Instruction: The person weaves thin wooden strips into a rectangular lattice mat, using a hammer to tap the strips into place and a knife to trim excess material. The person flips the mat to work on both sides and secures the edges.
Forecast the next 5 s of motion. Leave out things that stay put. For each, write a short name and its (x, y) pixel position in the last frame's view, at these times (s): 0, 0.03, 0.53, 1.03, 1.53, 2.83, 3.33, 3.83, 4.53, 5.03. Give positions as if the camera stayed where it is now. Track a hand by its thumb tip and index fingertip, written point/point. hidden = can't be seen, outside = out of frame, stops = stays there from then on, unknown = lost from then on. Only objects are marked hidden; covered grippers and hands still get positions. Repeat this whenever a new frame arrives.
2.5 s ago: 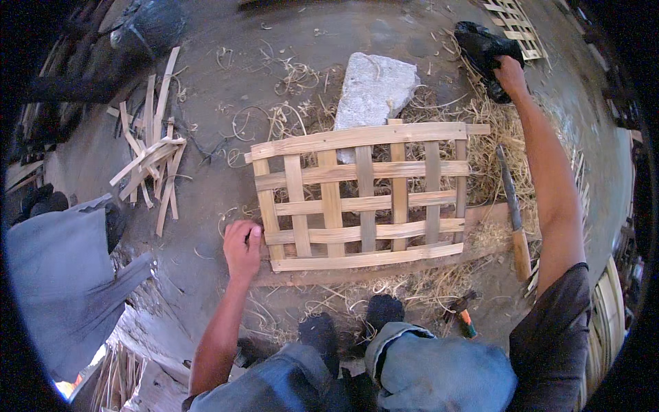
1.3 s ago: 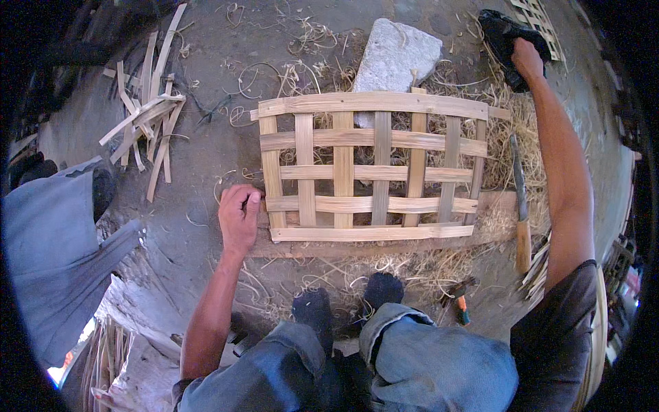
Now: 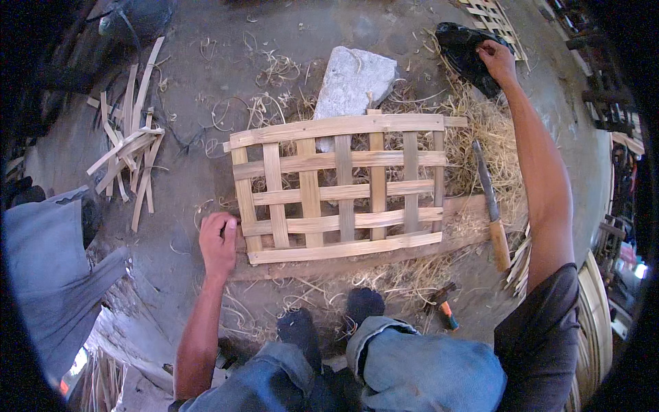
small metal nail: hidden hidden hidden (367, 300) hidden hidden (330, 254) (328, 236) (322, 242) (321, 240)
left hand: (233, 219)/(232, 221) (235, 219)/(234, 221) (226, 227)/(219, 216) (369, 310)/(368, 301) (325, 287)/(327, 278) (308, 263)/(306, 253) (320, 264)/(312, 250) (315, 251)/(309, 236) stops
right hand: (477, 50)/(482, 42) (478, 52)/(483, 44) (546, 106)/(545, 102) (375, 310)/(381, 304) (537, 218)/(544, 209) (346, 272)/(347, 257) (331, 254)/(334, 247) (331, 240)/(334, 232) (326, 245)/(328, 240) (327, 244)/(328, 240)

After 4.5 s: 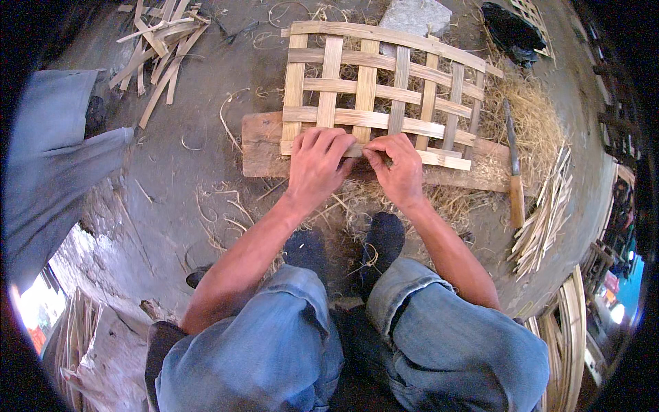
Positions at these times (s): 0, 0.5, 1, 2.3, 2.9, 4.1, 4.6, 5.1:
claw hammer with orange and green handle: (466, 238) (466, 238) (466, 238) (466, 238) (466, 238) (514, 69) (411, 197) (388, 183)
left hand: (348, 162)/(353, 139) (347, 163)/(352, 138) (352, 160)/(356, 137) (358, 159)/(361, 135) (355, 150)/(354, 143) (356, 150)/(356, 145) (365, 154)/(366, 150) (360, 151)/(362, 143)
right hand: (366, 154)/(371, 148) (367, 154)/(371, 148) (370, 156)/(371, 149) (371, 150)/(376, 144) (465, 224)/(471, 223) (506, 92)/(503, 82) (406, 204)/(412, 197) (376, 191)/(391, 179)

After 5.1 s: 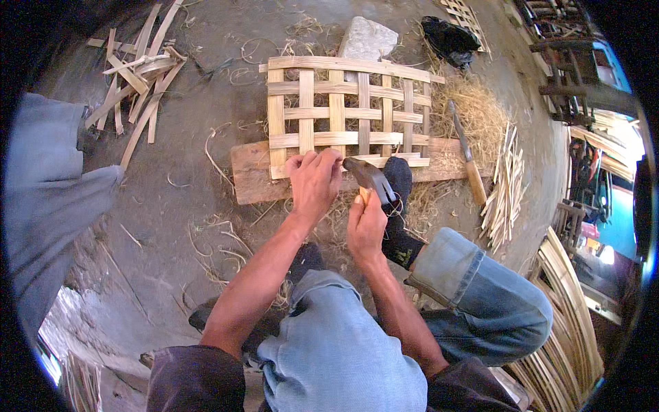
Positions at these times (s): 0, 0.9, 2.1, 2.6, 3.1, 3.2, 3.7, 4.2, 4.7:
claw hammer with orange and green handle: (367, 188) (371, 185) (372, 190) (371, 186) (362, 197) (358, 187) (360, 183) (354, 183) (363, 161)
left hand: (335, 167)/(337, 160) (320, 175)/(322, 162) (318, 175)/(318, 161) (320, 175)/(321, 161) (322, 175)/(321, 161) (320, 175)/(320, 161) (322, 175)/(323, 161) (317, 174)/(319, 161) (317, 171)/(320, 156)
right hand: (356, 199)/(366, 186) (365, 195)/(372, 183) (360, 196)/(361, 186) (361, 195)/(363, 194) (355, 206)/(357, 195) (354, 201)/(356, 195) (352, 195)/(354, 196) (348, 197)/(352, 194) (363, 174)/(369, 175)

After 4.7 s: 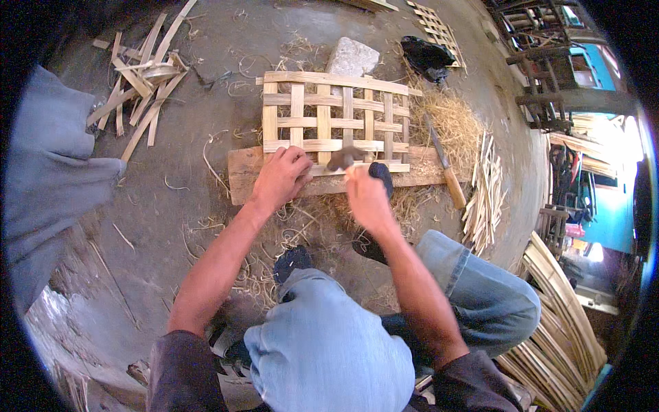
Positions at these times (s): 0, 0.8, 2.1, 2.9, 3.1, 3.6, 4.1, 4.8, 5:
claw hammer with orange and green handle: (348, 165) (421, 236) stops
small metal nail: hidden hidden hidden hidden (388, 167) (414, 177) (366, 172) stops
left hand: (306, 177)/(308, 163) (233, 78)/(235, 70) (366, 262)/(377, 261) (343, 189)/(349, 174) (355, 184)/(359, 163) (352, 177)/(354, 164) stops
right hand: (348, 179)/(354, 180) (414, 234)/(419, 230) (421, 59)/(423, 55) (406, 139)/(408, 133) (389, 169)/(391, 164) (412, 179)/(415, 175) (368, 179)/(369, 170) stops

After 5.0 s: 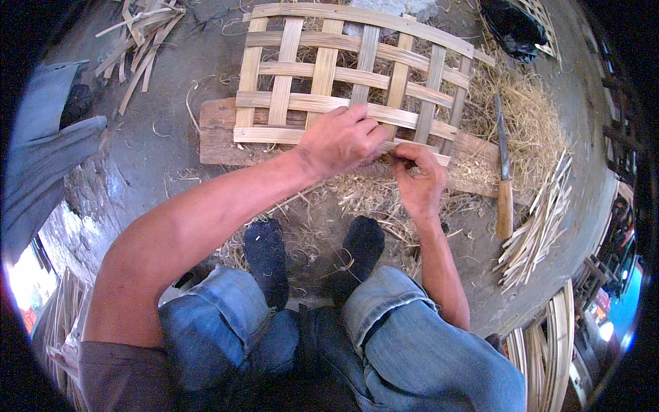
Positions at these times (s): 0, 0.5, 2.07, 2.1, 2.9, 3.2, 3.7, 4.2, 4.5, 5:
claw hammer with orange and green handle: (444, 228) (444, 228) (444, 228) (444, 228) (513, 357) (586, 331) hidden (360, 220) (388, 203) (397, 201)
left hand: (371, 154)/(375, 138) (373, 153)/(377, 137) (375, 155)/(379, 147) (369, 154)/(372, 146) (384, 149)/(388, 142) (389, 152)/(391, 142) (387, 146)/(388, 138) (387, 151)/(391, 142) (391, 154)/(395, 142) (387, 149)/(390, 138)
right hand: (397, 163)/(396, 152) (396, 158)/(397, 150) (421, 270)/(434, 261) (414, 272)/(428, 263) (511, 330)/(509, 322) (583, 299)/(574, 281) unknown

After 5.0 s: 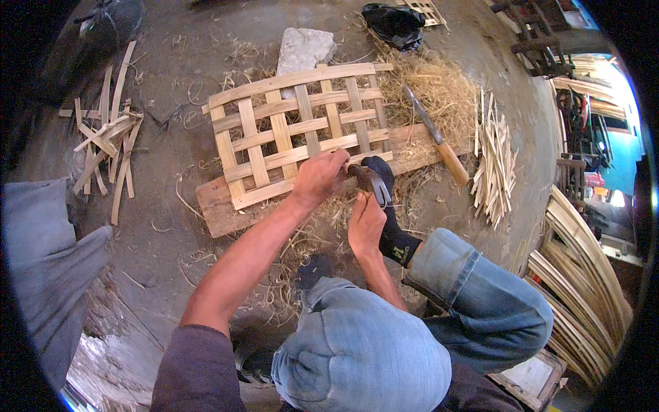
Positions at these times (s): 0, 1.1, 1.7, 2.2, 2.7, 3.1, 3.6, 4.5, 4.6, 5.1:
claw hammer with orange and green handle: (370, 187) (366, 190) (355, 194) (362, 208) (335, 194) (341, 195) (371, 189) (375, 183) (371, 185) (364, 189)
left hand: (344, 169)/(343, 160) (326, 181)/(324, 165) (326, 181)/(322, 163) (329, 182)/(328, 164) (317, 181)/(326, 164) (319, 181)/(325, 165) (344, 171)/(344, 164) (330, 178)/(329, 162) stops
right hand: (362, 197)/(361, 199) (359, 197)/(359, 197) (348, 203)/(351, 195) (353, 217)/(359, 207) (350, 207)/(353, 199) (356, 207)/(361, 202) (365, 199)/(367, 194) (369, 193)/(371, 194) (365, 193)/(368, 193) (359, 196)/(362, 196)

